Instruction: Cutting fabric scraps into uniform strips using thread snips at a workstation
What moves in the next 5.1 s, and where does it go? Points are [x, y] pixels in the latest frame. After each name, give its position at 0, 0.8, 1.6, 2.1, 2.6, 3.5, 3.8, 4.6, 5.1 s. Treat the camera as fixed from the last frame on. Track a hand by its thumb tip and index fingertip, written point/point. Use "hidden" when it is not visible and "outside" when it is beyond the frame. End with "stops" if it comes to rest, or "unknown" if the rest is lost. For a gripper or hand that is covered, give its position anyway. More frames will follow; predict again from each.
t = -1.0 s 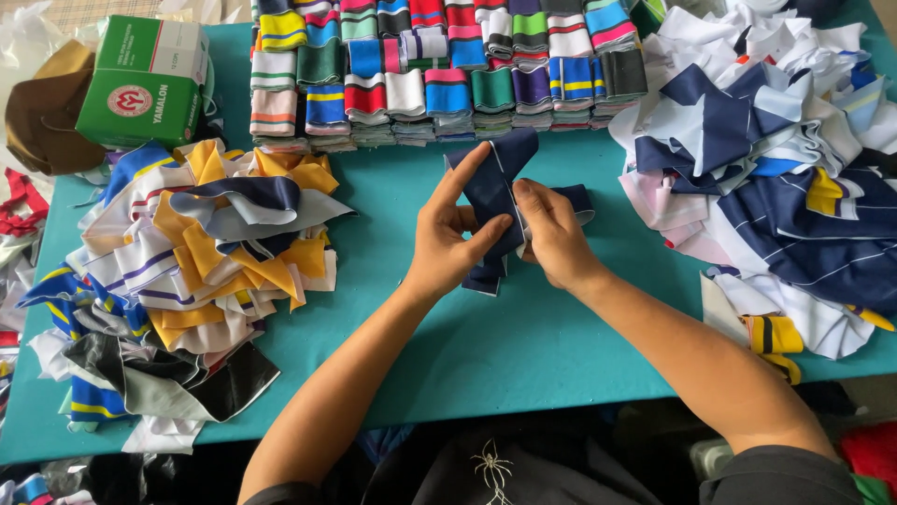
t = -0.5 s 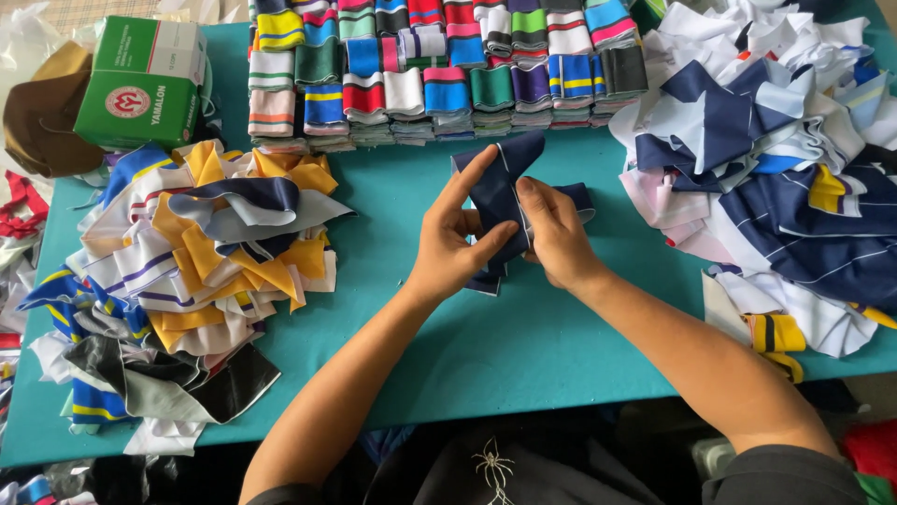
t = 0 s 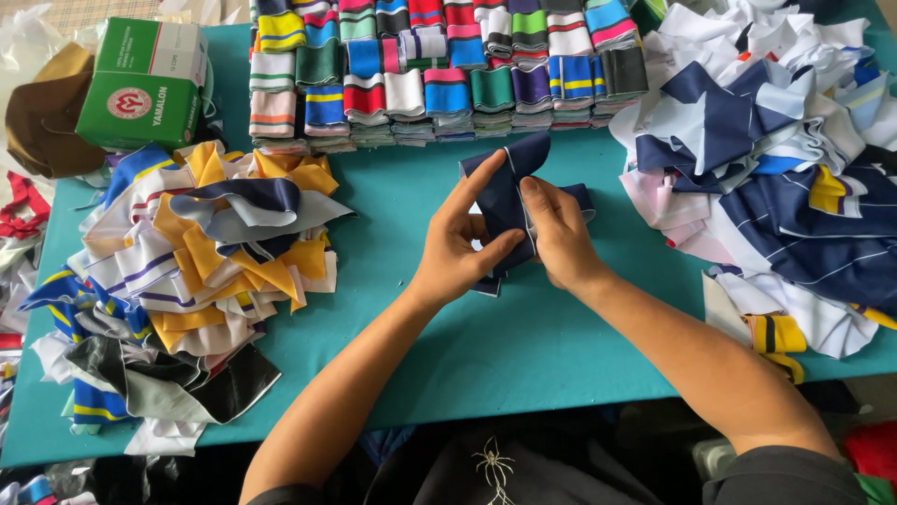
navy fabric scrap with white pinstripe: [506, 196] [510, 199] [514, 205] [472, 200] [460, 187] [500, 152] [490, 160] [480, 157] [494, 157]
black thread snips with white-wrapped handle: hidden hidden hidden [549, 178] [611, 161] [569, 119] [551, 137] [541, 134] [559, 119]
left hand: [516, 233]/[493, 156] [521, 238]/[500, 154] [523, 248]/[510, 167] [461, 176]/[447, 140] [421, 166]/[434, 127] [504, 154]/[499, 163] [503, 144]/[490, 149] [470, 141]/[413, 54] [464, 125]/[481, 65]
right hand: [532, 178]/[528, 215] [536, 183]/[521, 213] [541, 178]/[517, 201] [512, 192]/[538, 161] [618, 183]/[615, 157] [531, 137]/[540, 131] [518, 153]/[520, 152] [547, 146]/[535, 129] [526, 148]/[542, 151]

